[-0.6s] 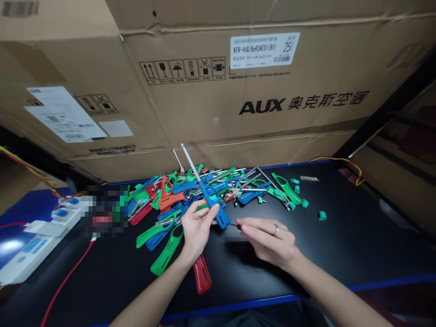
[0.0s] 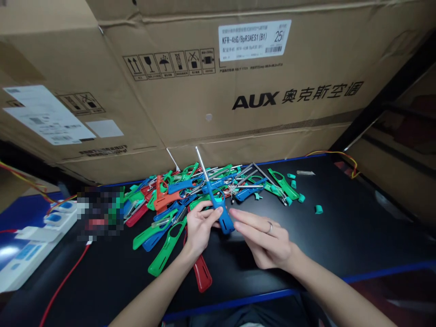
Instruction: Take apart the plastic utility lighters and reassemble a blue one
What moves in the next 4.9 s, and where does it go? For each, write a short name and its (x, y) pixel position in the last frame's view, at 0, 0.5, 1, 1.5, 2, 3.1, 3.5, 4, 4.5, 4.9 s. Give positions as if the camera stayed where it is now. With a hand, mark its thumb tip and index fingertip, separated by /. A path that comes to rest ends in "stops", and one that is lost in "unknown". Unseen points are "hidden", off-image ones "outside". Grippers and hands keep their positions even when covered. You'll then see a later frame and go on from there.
blue utility lighter with metal nozzle: (216, 203) (208, 196) (206, 195) (208, 195) (209, 197) (216, 201) (215, 201) (213, 200) stops
left hand: (224, 207)/(216, 204) (218, 203)/(208, 201) (219, 203)/(206, 201) (224, 205)/(210, 202) (222, 204)/(210, 202) (224, 206)/(217, 204) (224, 207)/(217, 206) (223, 206)/(214, 205) stops
right hand: (248, 236)/(234, 229) (243, 233)/(229, 232) (235, 235)/(229, 232) (237, 229)/(234, 224) (248, 229)/(238, 222) (249, 242)/(238, 237) (252, 243)/(237, 242) (249, 238)/(235, 236) (249, 235)/(234, 231) (250, 232)/(233, 226)

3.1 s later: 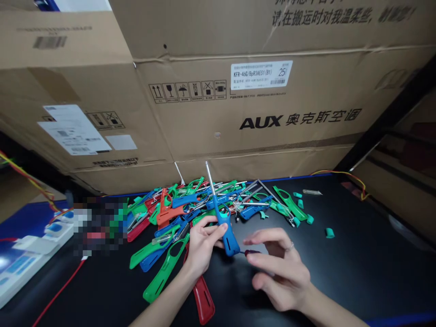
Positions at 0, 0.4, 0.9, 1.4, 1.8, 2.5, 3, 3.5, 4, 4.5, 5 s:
small screwdriver with dark red handle: (248, 253) (244, 257) (246, 255) (244, 250) (243, 248) (244, 250) (243, 249) (246, 252) (244, 254) (245, 250) (266, 239)
right hand: (258, 266)/(248, 260) (262, 268)/(246, 266) (258, 262)/(243, 258) (257, 258)/(242, 253) (259, 255)/(241, 247) (258, 252)/(242, 247) (258, 255)/(244, 248) (258, 257)/(245, 250) (256, 261)/(245, 253) (239, 252)/(233, 244) (239, 247)/(235, 252)

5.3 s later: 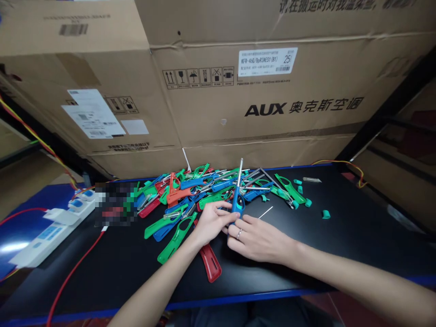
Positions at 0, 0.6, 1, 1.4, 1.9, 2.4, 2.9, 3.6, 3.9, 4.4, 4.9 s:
blue utility lighter with metal nozzle: (237, 200) (223, 194) (219, 192) (216, 191) (222, 195) (223, 198) (221, 195) (255, 202) (267, 192) (273, 188) (272, 188)
small screwdriver with dark red handle: (260, 217) (274, 221) (269, 224) hidden hidden hidden (262, 219) hidden hidden hidden hidden
left hand: (245, 217)/(235, 210) (233, 201)/(224, 197) (229, 200)/(221, 198) (228, 198)/(219, 197) (233, 201)/(225, 199) (235, 202)/(228, 201) (231, 202)/(224, 198) (251, 211)/(250, 211) (245, 216)/(247, 215) (246, 218)/(248, 221) (247, 216)/(245, 219)
right hand: (231, 242)/(233, 243) (236, 225)/(242, 229) (235, 222)/(237, 226) (237, 221)/(237, 225) (239, 226)/(238, 227) (240, 228)/(239, 227) (237, 226)/(237, 228) (252, 185)/(252, 195) (265, 181)/(262, 190) (269, 180)/(266, 190) (270, 181)/(267, 189)

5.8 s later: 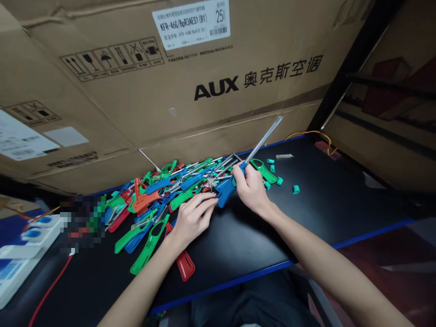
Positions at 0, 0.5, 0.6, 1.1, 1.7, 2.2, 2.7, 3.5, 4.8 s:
blue utility lighter with metal nozzle: (240, 174) (240, 173) (241, 172) (236, 197) (231, 194) (229, 193) (227, 194) (225, 201) (227, 200)
small screwdriver with dark red handle: hidden hidden hidden (264, 220) (290, 217) (272, 209) stops
left hand: (214, 206)/(220, 203) (213, 201)/(213, 202) (212, 201)/(212, 204) (224, 212)/(223, 202) (224, 213)/(225, 204) (219, 212)/(220, 200) (217, 210)/(220, 200) (220, 211)/(220, 201) (223, 209)/(221, 200)
right hand: (234, 166)/(234, 176) (234, 166)/(234, 176) (236, 164)/(237, 174) (228, 186)/(233, 194) (257, 209)/(251, 206) (226, 194)/(222, 192) (226, 199)/(220, 192) (221, 209)/(217, 199) (223, 205)/(220, 196)

